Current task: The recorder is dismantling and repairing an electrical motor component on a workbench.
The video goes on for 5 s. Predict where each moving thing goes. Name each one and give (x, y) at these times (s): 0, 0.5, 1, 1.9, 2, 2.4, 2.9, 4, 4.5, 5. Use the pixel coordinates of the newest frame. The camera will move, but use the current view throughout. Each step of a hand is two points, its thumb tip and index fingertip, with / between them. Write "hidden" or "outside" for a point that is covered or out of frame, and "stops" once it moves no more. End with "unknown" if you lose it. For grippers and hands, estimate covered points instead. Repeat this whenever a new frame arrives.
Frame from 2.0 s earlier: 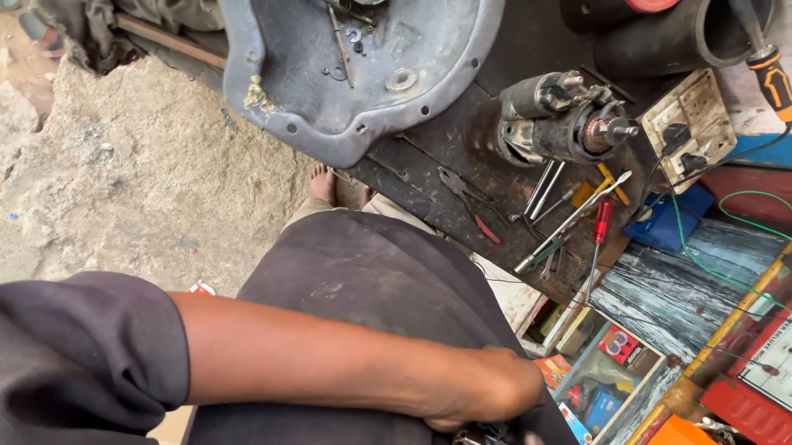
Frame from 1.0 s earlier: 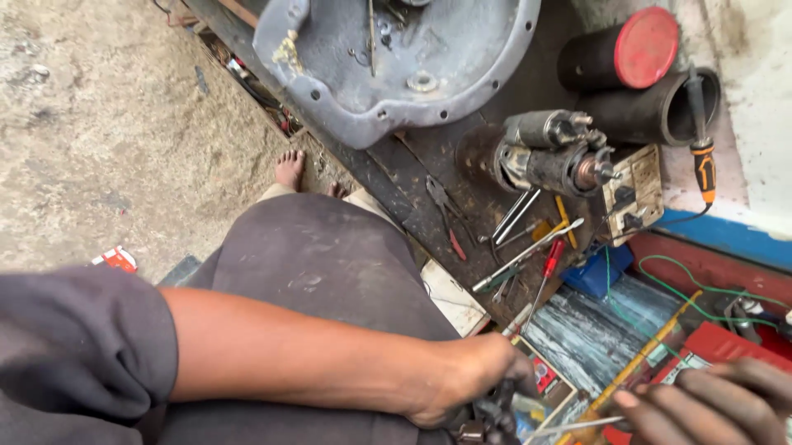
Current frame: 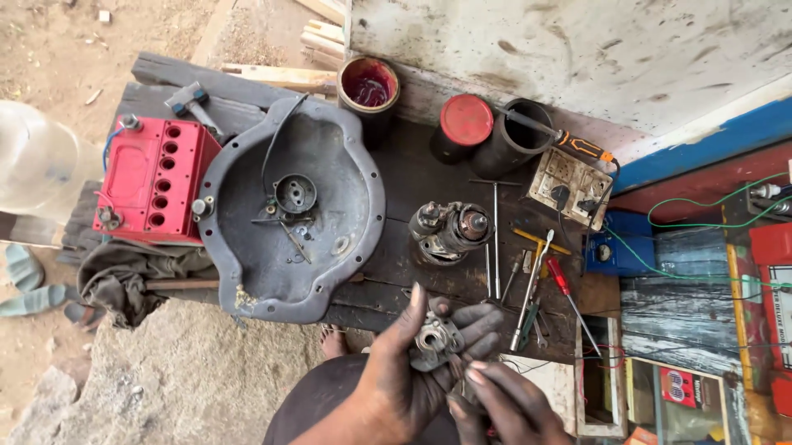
metal brush holder plate with copper lead: (434, 341) (446, 348) (467, 327) (559, 286) (563, 284) (551, 296) (552, 327) (583, 289) (632, 267) (633, 257)
thin metal needle file: (467, 388) (513, 353) (557, 321) hidden hidden hidden hidden hidden hidden hidden
left hand: (409, 288)/(444, 307) (439, 294)/(458, 306) (485, 345)/(474, 299) (599, 302)/(569, 267) (615, 301)/(580, 262) (612, 314)/(591, 279) (628, 315)/(632, 291) (590, 309)/(600, 302) (612, 291)/(595, 285) (593, 282)/(574, 258)
right hand: (457, 398)/(476, 378) (464, 409)/(472, 392) (519, 333)/(525, 321) (554, 318)/(571, 306) (557, 317)/(576, 309) (547, 324)/(575, 322) (581, 353)/(570, 361) (597, 316)/(595, 296) (613, 299)/(637, 299) (616, 279)/(636, 276)

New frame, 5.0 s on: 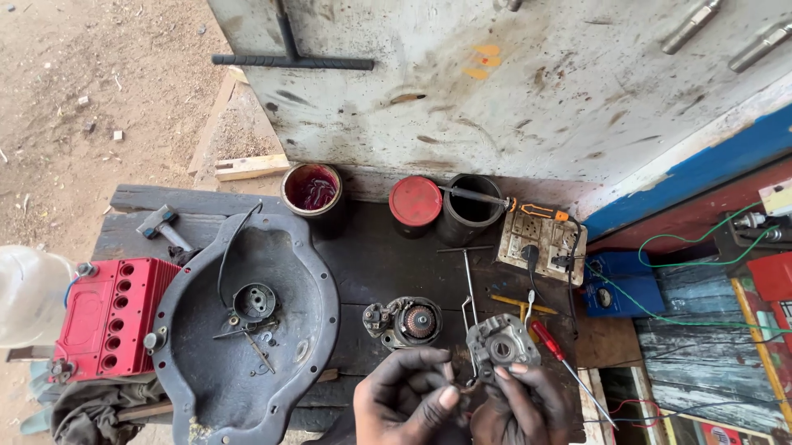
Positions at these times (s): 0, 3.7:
metal brush holder plate with copper lead: (501, 347) (425, 380)
left hand: (453, 392)/(442, 359) (419, 413)/(430, 370)
right hand: (495, 370)/(503, 373) (443, 403)/(436, 384)

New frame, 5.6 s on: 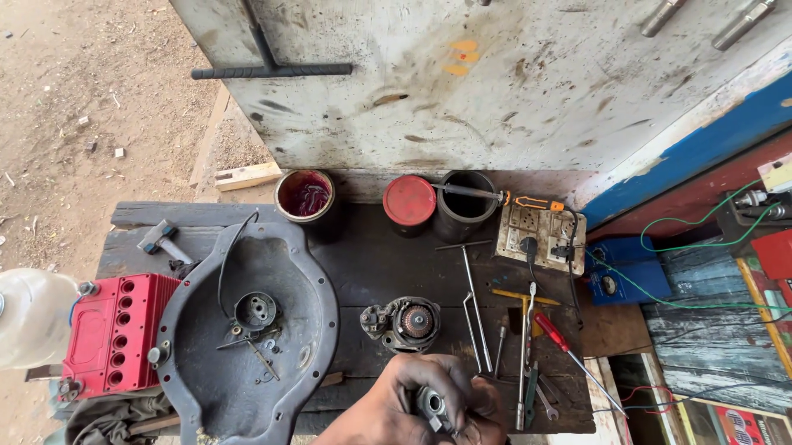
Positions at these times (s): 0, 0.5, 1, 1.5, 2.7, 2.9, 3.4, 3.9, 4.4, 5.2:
metal brush holder plate with copper lead: (433, 405) (430, 380) (420, 380) (408, 377) (404, 363) (408, 359) (392, 353) (413, 376) (411, 371) (420, 363)
thin metal needle file: hidden hidden hidden hidden (449, 377) (453, 374) (435, 373) (412, 371) (420, 354) (407, 356)
left hand: outside/(450, 421) (445, 416)/(442, 380) (443, 415)/(433, 386) (416, 415)/(436, 382) (409, 392)/(426, 366) (417, 386)/(433, 358) (407, 360)/(400, 310) (426, 389)/(404, 300) (426, 394)/(410, 292) (434, 396)/(413, 302)

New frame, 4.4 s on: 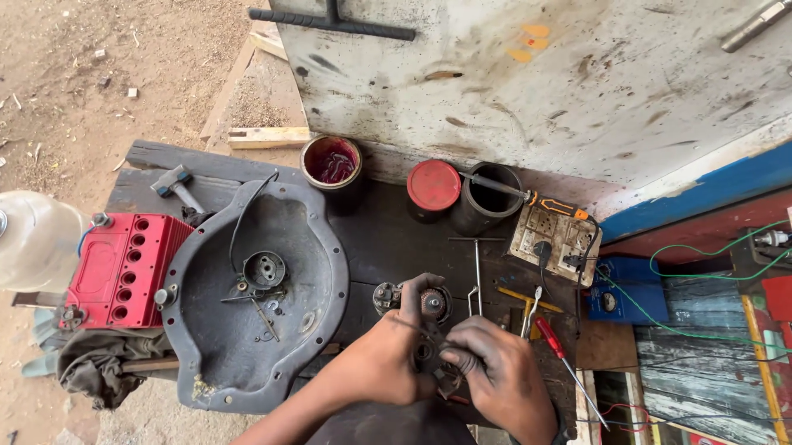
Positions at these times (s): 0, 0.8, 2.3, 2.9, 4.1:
metal brush holder plate with copper lead: (428, 355) (432, 349) (435, 397) (427, 389) (434, 357)
thin metal needle file: (436, 340) (421, 340) (473, 381) (447, 364) (482, 375)
left hand: (440, 379)/(437, 277) (443, 382)/(431, 288) (449, 400)/(468, 354) (443, 404)/(473, 374) (439, 402)/(461, 347)
right hand: (444, 353)/(452, 343) (449, 362)/(448, 352) (473, 385)/(467, 372) (459, 387)/(457, 380) (486, 405)/(494, 391)

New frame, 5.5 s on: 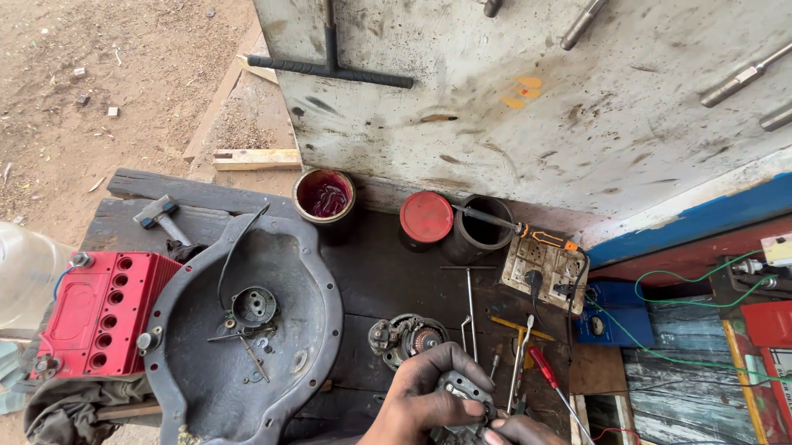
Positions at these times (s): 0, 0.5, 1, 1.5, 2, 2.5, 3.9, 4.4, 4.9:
metal brush holder plate with copper lead: (463, 402) (473, 403) (467, 402) (468, 399) (470, 409) (461, 408) (460, 429) (470, 425) (473, 427)
left hand: (469, 410)/(478, 393) (481, 418)/(489, 384) (487, 417)/(471, 357) (483, 413)/(470, 343) (488, 422)/(469, 347) (483, 420)/(457, 348) (484, 441)/(467, 357) stops
right hand: (489, 430)/(494, 423) (533, 431)/(526, 437) outside/(535, 444) (532, 441)/(537, 426) (548, 415)/(568, 412) (572, 423)/(559, 413) outside/(507, 439) outside/(510, 440) outside/(502, 437)

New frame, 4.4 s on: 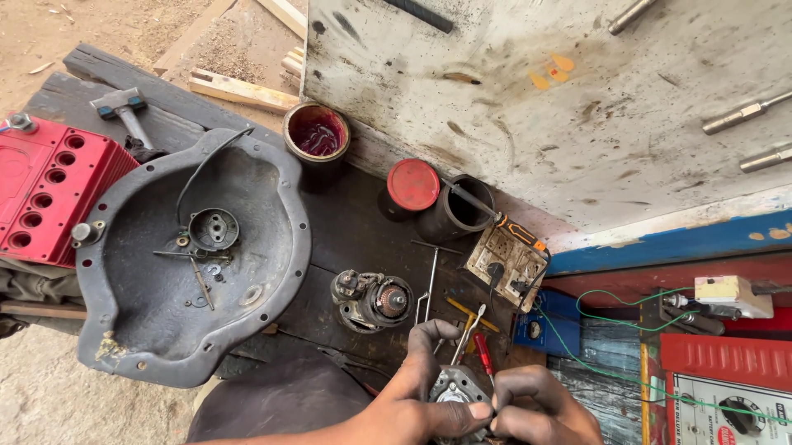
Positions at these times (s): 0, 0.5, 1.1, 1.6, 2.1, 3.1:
metal brush holder plate with copper lead: (457, 398) (458, 402) (452, 409) (452, 401) (444, 402) (433, 372)
left hand: (476, 412)/(457, 335) (471, 416)/(458, 339) (463, 407)/(457, 345) (470, 409)/(460, 341) (464, 411)/(452, 343) (462, 386)/(443, 326)
right hand: (488, 434)/(495, 418) (483, 425)/(488, 414) (461, 429)/(476, 409) (478, 429)/(501, 413) (469, 429)/(483, 410) outside

